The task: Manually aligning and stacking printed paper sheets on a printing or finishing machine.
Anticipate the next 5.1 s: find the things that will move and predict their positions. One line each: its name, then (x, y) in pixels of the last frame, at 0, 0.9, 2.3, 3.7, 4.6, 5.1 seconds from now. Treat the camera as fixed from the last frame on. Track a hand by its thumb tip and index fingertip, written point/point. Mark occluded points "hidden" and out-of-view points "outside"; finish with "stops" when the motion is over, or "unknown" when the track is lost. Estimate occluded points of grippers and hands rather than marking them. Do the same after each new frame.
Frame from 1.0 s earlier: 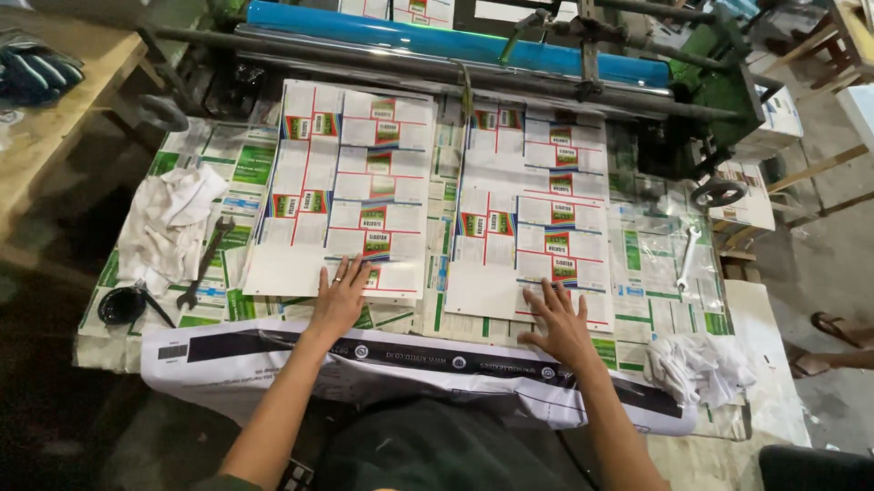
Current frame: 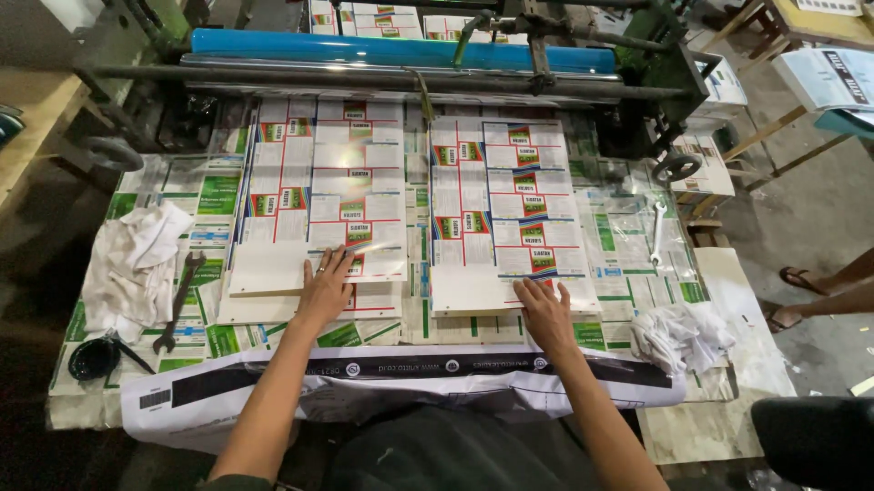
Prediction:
printed label sheet: (322, 191) outside stops
printed label sheet: (508, 211) (499, 206) (511, 174) (489, 6) stops
printed label sheet: (294, 306) (294, 306) (337, 228) (308, 206) (348, 147) (348, 147)
printed label sheet: hidden hidden (500, 286) (505, 219) (516, 220) (511, 215)
left hand: (349, 285)/(350, 252) (354, 276)/(343, 245) (345, 315)/(347, 286) (353, 288)/(357, 261) (364, 277)/(357, 245) (359, 317)/(351, 282)
right hand: (523, 308)/(517, 282) (521, 306)/(510, 281) (507, 258)/(510, 231) (521, 311)/(511, 283) (529, 299)/(517, 277) (514, 310)/(507, 282)

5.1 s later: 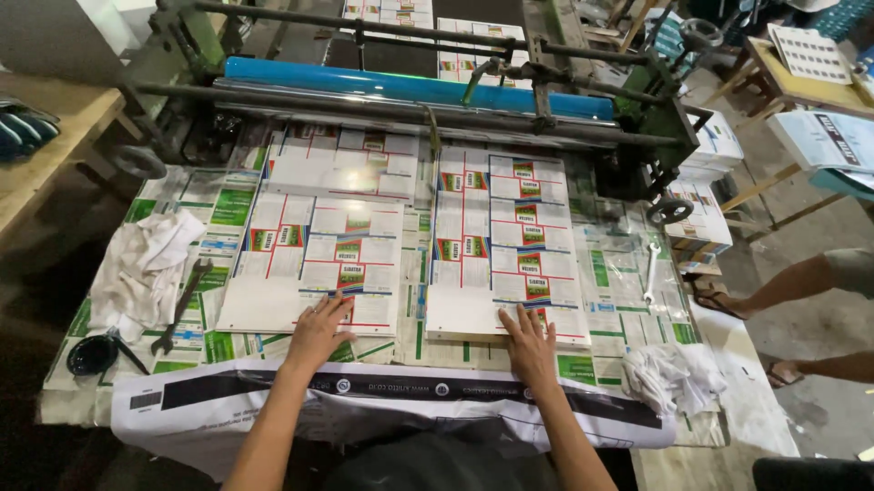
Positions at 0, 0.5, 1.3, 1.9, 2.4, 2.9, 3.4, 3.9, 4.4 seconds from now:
printed label sheet: (504, 243) (505, 239) (514, 212) (576, 171) stops
printed label sheet: (317, 259) (317, 259) (357, 228) (373, 228) (406, 226) (344, 226) (333, 216) (324, 174) (324, 174)
printed label sheet: hidden hidden (532, 292) (532, 292) (532, 292) (518, 252) (499, 254) (481, 252) (472, 249)
left hand: (354, 336)/(349, 300) (345, 342)/(345, 306) (342, 333)/(344, 321) (332, 328)/(340, 299) (370, 312)/(373, 280) (368, 313)/(375, 287) (366, 292)/(370, 267) (359, 338)/(345, 293) (347, 345)/(343, 311)
right hand: (508, 339)/(502, 310) (506, 326)/(503, 301) (496, 292)/(500, 264) (645, 275)/(671, 261) (517, 370)/(519, 318) (536, 341)/(530, 329) (528, 325)/(516, 308) (511, 351)/(501, 324) (497, 344)/(498, 316)

